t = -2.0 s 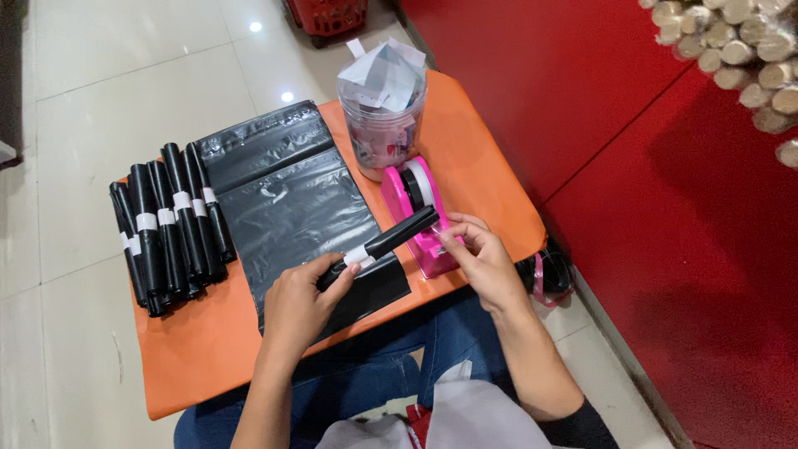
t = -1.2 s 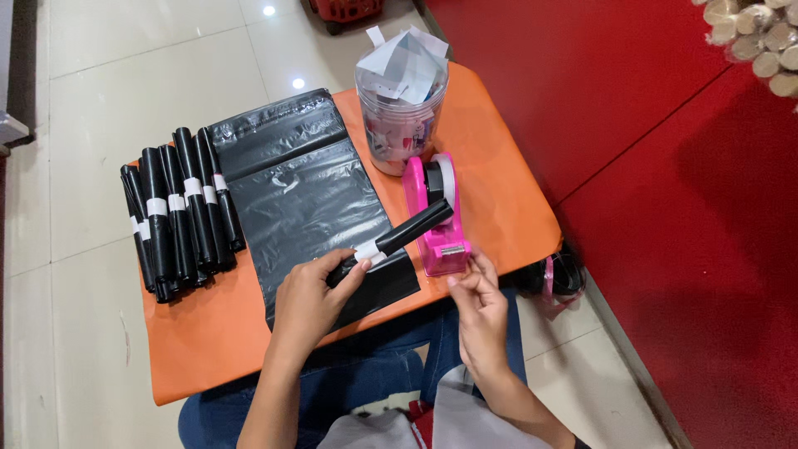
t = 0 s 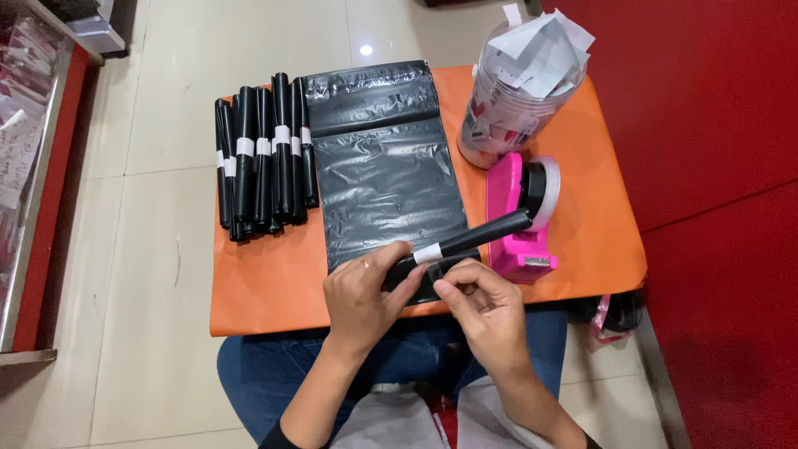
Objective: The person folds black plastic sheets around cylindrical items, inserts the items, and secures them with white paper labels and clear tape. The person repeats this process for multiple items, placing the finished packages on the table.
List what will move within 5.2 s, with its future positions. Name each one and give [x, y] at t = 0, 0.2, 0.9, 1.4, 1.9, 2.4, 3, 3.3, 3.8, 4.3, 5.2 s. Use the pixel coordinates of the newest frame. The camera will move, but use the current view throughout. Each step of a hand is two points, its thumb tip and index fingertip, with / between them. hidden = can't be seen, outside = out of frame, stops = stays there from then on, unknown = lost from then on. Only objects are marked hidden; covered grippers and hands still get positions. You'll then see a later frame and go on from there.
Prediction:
rolled black plastic bag with white label: [454, 246] [453, 245] [449, 246] [442, 240] [433, 253] [240, 136] [263, 148] stops
left hand: [423, 263]/[406, 247] [423, 261]/[411, 248] [414, 269]/[421, 252] [419, 285]/[394, 237] [409, 274]/[433, 290] [247, 157]/[238, 150] [379, 259]/[377, 243] [392, 278]/[386, 273] [368, 264]/[380, 237] [377, 277]/[372, 273] [358, 261]/[358, 259]
right hand: [438, 284]/[441, 291] [437, 279]/[437, 286] [434, 269]/[430, 265] [437, 260]/[429, 251] [440, 264]/[425, 251] [440, 263]/[430, 249] [411, 249]/[407, 240] [409, 271]/[405, 258] [402, 280]/[394, 248] [416, 245]/[397, 239] [421, 269]/[421, 254]

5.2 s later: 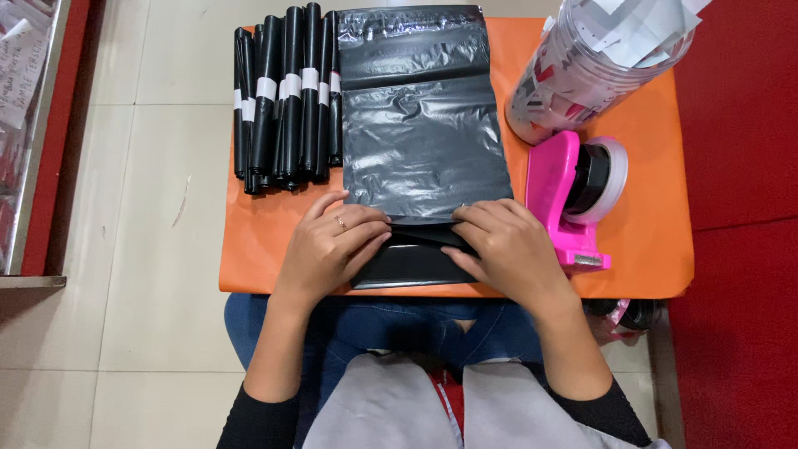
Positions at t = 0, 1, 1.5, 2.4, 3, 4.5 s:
left hand: [387, 233]/[387, 231] [371, 235]/[378, 222] [376, 242]/[384, 219] [380, 257]/[384, 249] [390, 243]/[387, 242] [372, 224]/[361, 191]
right hand: [453, 248]/[455, 231] [475, 236]/[472, 238] [435, 231]/[432, 232] [437, 229]/[431, 239] [432, 253]/[432, 239] [424, 221]/[407, 194]

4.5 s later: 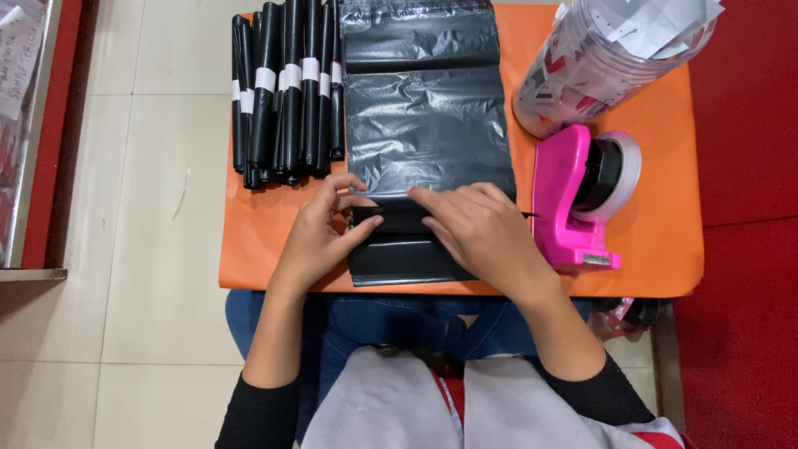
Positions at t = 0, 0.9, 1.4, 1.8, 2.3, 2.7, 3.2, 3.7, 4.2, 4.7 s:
black plastic sheet: [425, 112] [427, 113] [428, 112] [429, 113] [428, 114] [428, 114] [428, 124] stops
left hand: [375, 221]/[365, 186] [381, 237]/[378, 235] [387, 237]/[387, 225] [372, 223]/[376, 199] [376, 240]/[377, 237] [383, 248]/[381, 226] [359, 243]/[370, 196] [357, 217]/[366, 203] [368, 160]/[339, 119] [393, 218]/[399, 198]
right hand: [429, 219]/[412, 190] [428, 232]/[424, 235] [425, 226]/[428, 228] [425, 225]/[422, 233] [424, 233]/[425, 237] [421, 239]/[422, 229] [481, 254]/[458, 200] [507, 222]/[501, 217] [456, 216]/[447, 181] [459, 219]/[458, 188]

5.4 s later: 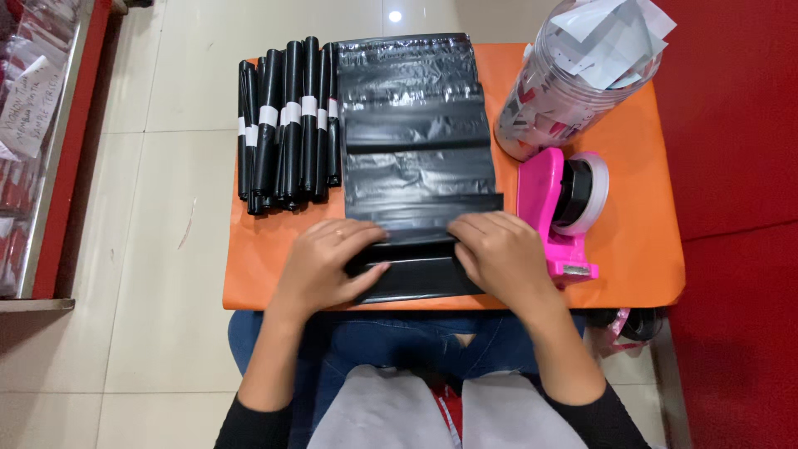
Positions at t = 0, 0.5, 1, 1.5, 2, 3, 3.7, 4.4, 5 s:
black plastic sheet: [419, 172] [410, 187] [416, 183] [417, 183] [417, 183] [415, 200] [421, 193] [421, 186] [424, 205]
left hand: [385, 261]/[386, 237] [356, 223]/[353, 203] [356, 216]/[338, 183] [383, 242]/[389, 218] [368, 244]/[383, 218] [341, 219]/[349, 204] [372, 212]/[365, 175] [403, 223]/[405, 181] [369, 202]/[374, 196]
right hand: [461, 241]/[453, 232] [460, 228]/[443, 189] [444, 237]/[428, 206] [448, 240]/[441, 201] [462, 243]/[450, 207] [488, 223]/[511, 171] [494, 192]/[533, 143] [468, 222]/[454, 176] [481, 205]/[471, 193]

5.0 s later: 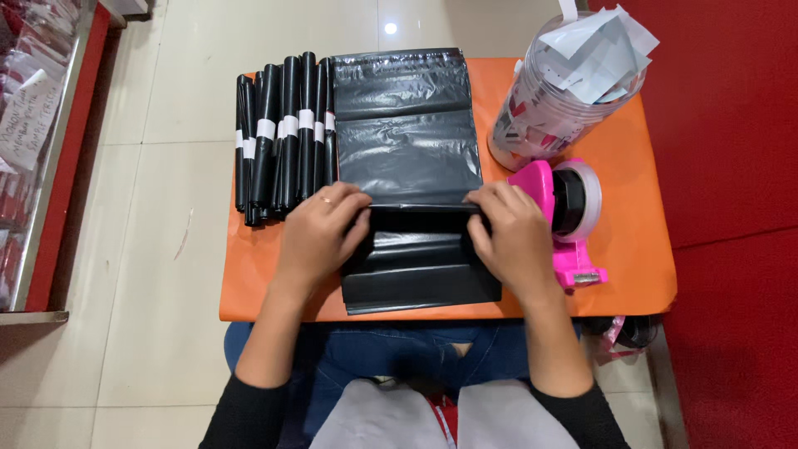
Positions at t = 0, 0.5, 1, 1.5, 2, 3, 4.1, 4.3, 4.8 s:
left hand: [366, 212]/[370, 206] [383, 212]/[386, 181] [401, 214]/[398, 179] [407, 222]/[398, 178] [413, 247]/[410, 185] [378, 234]/[379, 228] [387, 215]/[391, 215] [385, 222]/[387, 218] [384, 222]/[383, 222]
right hand: [475, 214]/[465, 203] [465, 199]/[479, 154] [411, 221]/[409, 187] [443, 204]/[456, 166] [494, 199]/[488, 171] [438, 218]/[434, 181] [453, 213]/[455, 188] [454, 214]/[455, 199] [448, 219]/[445, 221]

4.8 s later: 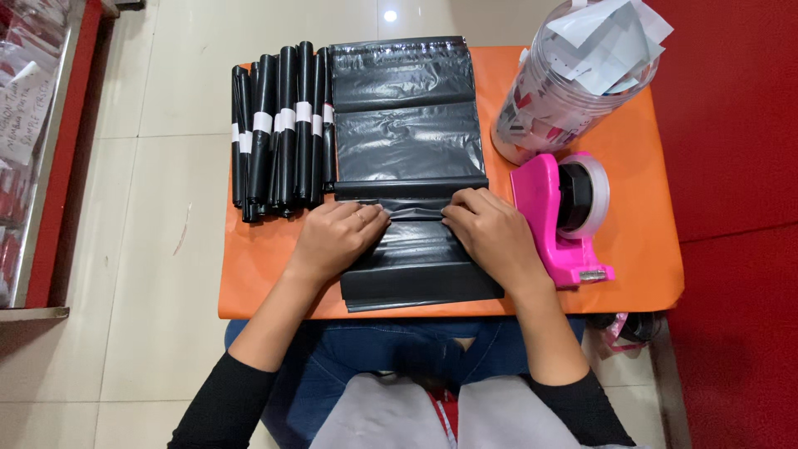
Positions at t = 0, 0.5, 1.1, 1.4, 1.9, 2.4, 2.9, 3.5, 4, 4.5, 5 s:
black plastic sheet: [413, 202] [411, 199] [414, 199] [413, 199] [412, 196] [412, 192] [413, 191] [412, 185] [410, 179] [408, 203] [489, 204]
left hand: [384, 218]/[383, 218] [382, 208]/[381, 209] [391, 210]/[386, 213] [393, 216]/[388, 209] [389, 202]/[386, 200] [389, 200]/[386, 201] [398, 200]/[388, 194] [394, 187]/[395, 177] [397, 178]/[386, 174] [401, 208]/[376, 201] [469, 215]/[437, 221]
right hand: [449, 215]/[447, 217] [448, 206]/[447, 211] [448, 207]/[442, 213] [450, 203]/[442, 209] [444, 202]/[443, 205] [444, 197]/[442, 197] [437, 194]/[439, 194] [433, 184]/[431, 185] [426, 190]/[433, 175] [417, 206]/[436, 198] [569, 178]/[556, 166]

